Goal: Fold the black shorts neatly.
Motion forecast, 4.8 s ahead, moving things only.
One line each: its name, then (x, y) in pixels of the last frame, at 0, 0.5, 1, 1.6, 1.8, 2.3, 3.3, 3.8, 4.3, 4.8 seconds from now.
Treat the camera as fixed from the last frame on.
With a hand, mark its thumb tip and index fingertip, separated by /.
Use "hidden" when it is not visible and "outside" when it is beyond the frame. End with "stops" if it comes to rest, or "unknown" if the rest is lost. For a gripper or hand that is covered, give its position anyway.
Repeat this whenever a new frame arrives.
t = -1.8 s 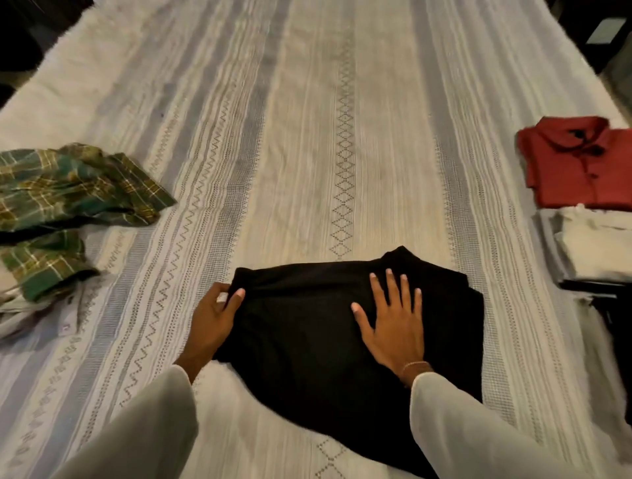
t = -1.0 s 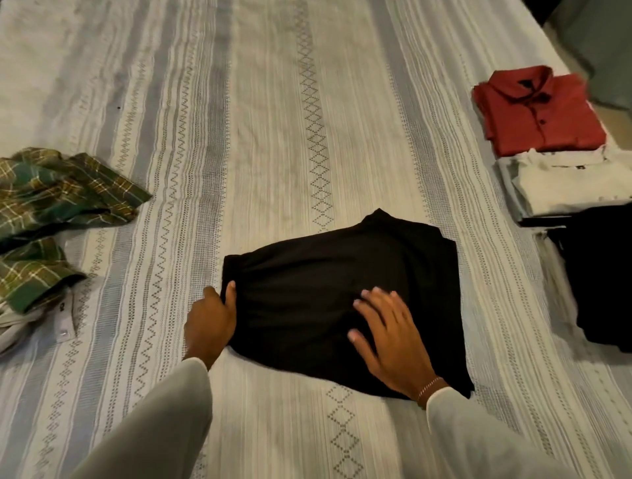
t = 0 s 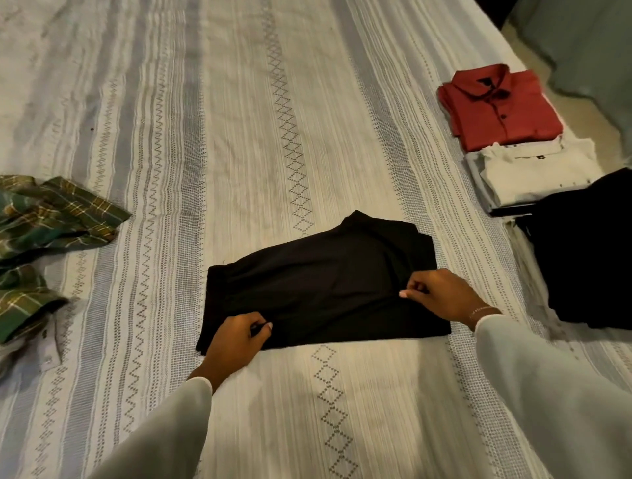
black shorts: (326, 286) (326, 281) (293, 281) (277, 291) (277, 290) (283, 290) (253, 295) (229, 299) (244, 302) (400, 273)
left hand: (270, 325)/(264, 334) (358, 334)/(363, 305) (331, 274)/(341, 270) (286, 290)/(281, 286) (324, 292)/(323, 292) (323, 273)/(315, 259) (274, 255)/(283, 262) (218, 278)/(209, 291) (232, 275)/(230, 286) (359, 239)/(350, 239)
right hand: (401, 294)/(411, 296) (407, 282)/(437, 284) (349, 266)/(355, 233) (335, 289)/(347, 270) (340, 291)/(361, 286) (340, 293)/(358, 290) (258, 302)/(264, 250) (244, 312)/(254, 285) (271, 284)/(276, 282) (403, 261)/(411, 238)

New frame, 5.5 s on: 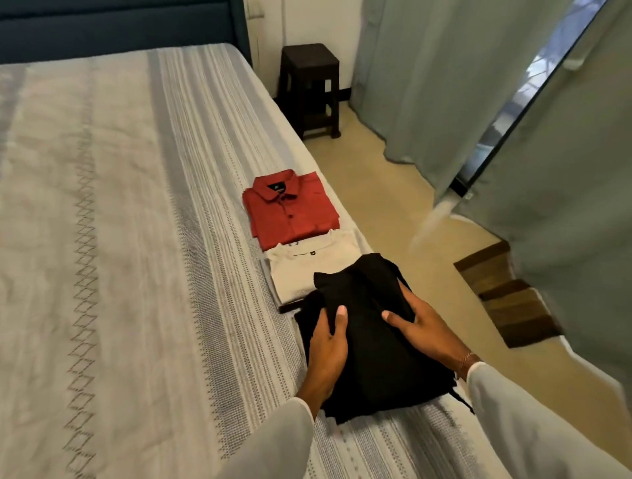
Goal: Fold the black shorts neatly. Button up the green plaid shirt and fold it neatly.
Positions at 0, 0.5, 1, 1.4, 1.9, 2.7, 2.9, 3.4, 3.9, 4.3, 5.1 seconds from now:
black shorts: (370, 331) (367, 337) (348, 340) stops
left hand: (343, 305)/(334, 298) (351, 325)/(333, 327) (155, 392)/(114, 322) outside outside outside outside outside unknown
right hand: (382, 312)/(390, 275) (381, 321)/(393, 300) (175, 356)/(174, 310) outside outside outside outside unknown

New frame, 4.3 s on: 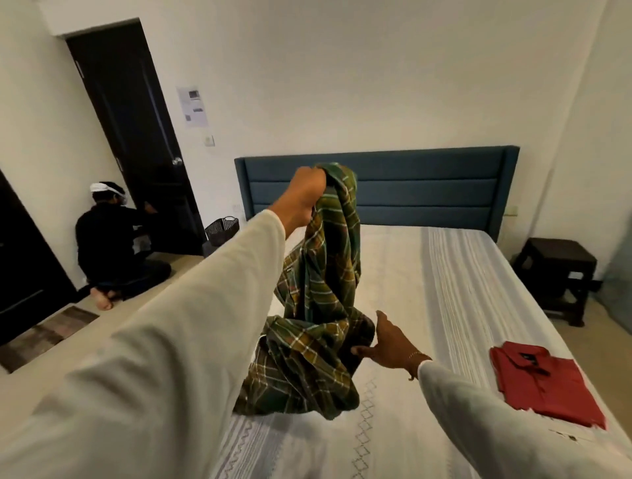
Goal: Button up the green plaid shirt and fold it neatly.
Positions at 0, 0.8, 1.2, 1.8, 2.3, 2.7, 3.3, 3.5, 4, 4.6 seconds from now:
green plaid shirt: (314, 311) (360, 357) (380, 307) (382, 326) (383, 298) (369, 284) (390, 368) (404, 422) outside outside
left hand: (320, 178)/(333, 182) (392, 256)/(363, 251) (338, 187)/(341, 187) (330, 220)/(322, 229) (331, 162)/(348, 173) (308, 138)/(328, 142) (300, 202)/(295, 246) (353, 270)/(312, 336) (369, 402)/(353, 432) (419, 376)/(420, 384)
right hand: (349, 349)/(376, 314) (391, 239)/(375, 243) (399, 210)/(435, 195) (422, 209)/(406, 226) (415, 153)/(409, 192) (410, 152)/(390, 150) (626, 230)/(528, 234) outside outside (438, 380)/(452, 380)

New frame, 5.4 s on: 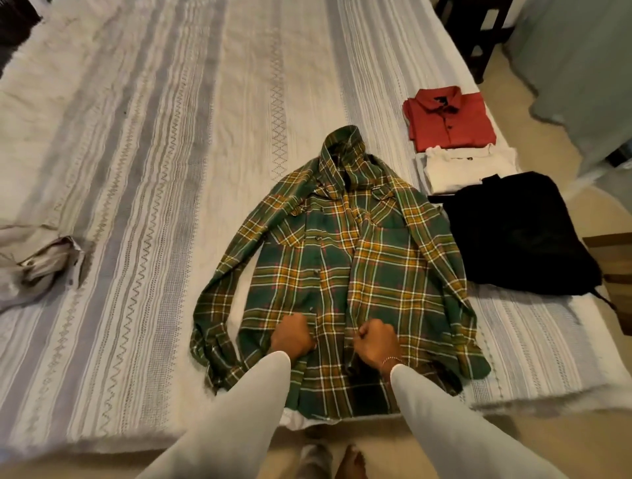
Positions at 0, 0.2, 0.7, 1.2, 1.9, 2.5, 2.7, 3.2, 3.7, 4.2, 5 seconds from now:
left hand: (314, 338)/(304, 331) (309, 342)/(300, 336) (327, 337)/(327, 342) (328, 336)/(326, 338) (333, 342)/(336, 346) (326, 338)/(330, 341) (323, 335)/(328, 338) (328, 333)/(329, 338) (324, 333)/(329, 335) (325, 333)/(331, 341) (328, 339)/(332, 349)
right hand: (354, 337)/(359, 337) (367, 332)/(361, 334) (370, 343)/(380, 333) (382, 333)/(391, 332) (349, 350)/(354, 330) (341, 329)/(345, 324) (333, 325)/(343, 326) (344, 330)/(341, 338) (336, 335)/(335, 338) (333, 337)/(334, 337) (338, 342)/(335, 341)

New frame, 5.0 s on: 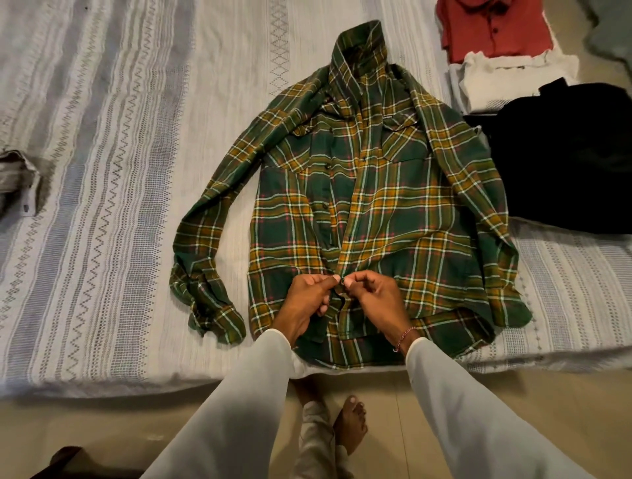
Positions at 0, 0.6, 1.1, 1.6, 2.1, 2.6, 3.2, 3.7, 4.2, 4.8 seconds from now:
left hand: (336, 277)/(340, 288) (332, 239)/(325, 240) (342, 233)/(342, 232) (341, 230)/(342, 230) (338, 230)/(343, 232) (337, 210)/(334, 207) (338, 191)/(337, 199) (347, 183)/(351, 187) (353, 182)/(354, 194) (347, 194)/(340, 186)
right hand: (348, 281)/(344, 280) (340, 245)/(356, 238) (361, 230)/(361, 236) (357, 240)/(353, 235) (349, 238)/(347, 236) (362, 212)/(363, 228) (356, 199)/(360, 202) (358, 188)/(359, 187) (356, 192)/(355, 192) (361, 189)/(360, 195)

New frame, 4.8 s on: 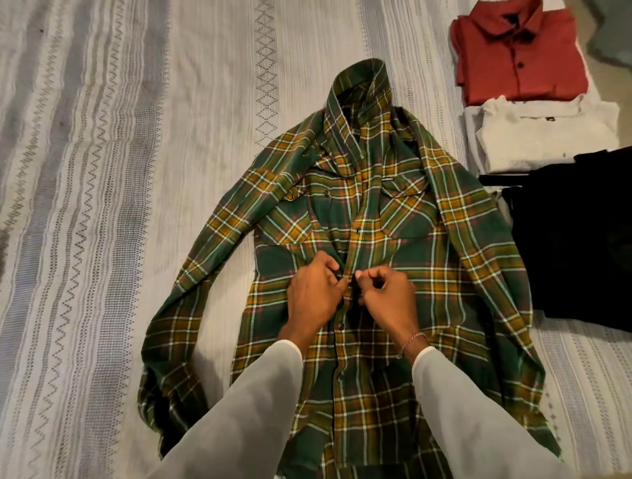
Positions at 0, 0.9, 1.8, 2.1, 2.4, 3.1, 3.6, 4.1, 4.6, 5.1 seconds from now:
green plaid shirt: (354, 284) (351, 273) (352, 270) (352, 269) (351, 268) (349, 259) (347, 251) stops
left hand: (344, 276)/(337, 268) (329, 233)/(327, 237) (345, 220)/(350, 225) (350, 221)/(355, 229) (341, 222)/(344, 238) (333, 188)/(327, 187) (344, 179)/(343, 180) (337, 178)/(343, 181) (336, 178)/(345, 186) (342, 172)/(334, 166)
right hand: (360, 272)/(359, 281) (365, 227)/(365, 230) (360, 227)/(354, 227) (350, 230)/(351, 231) (356, 228)/(349, 232) (353, 194)/(366, 190) (351, 177)/(356, 178) (350, 181)/(348, 178) (348, 187)/(345, 186) (362, 174)/(360, 182)

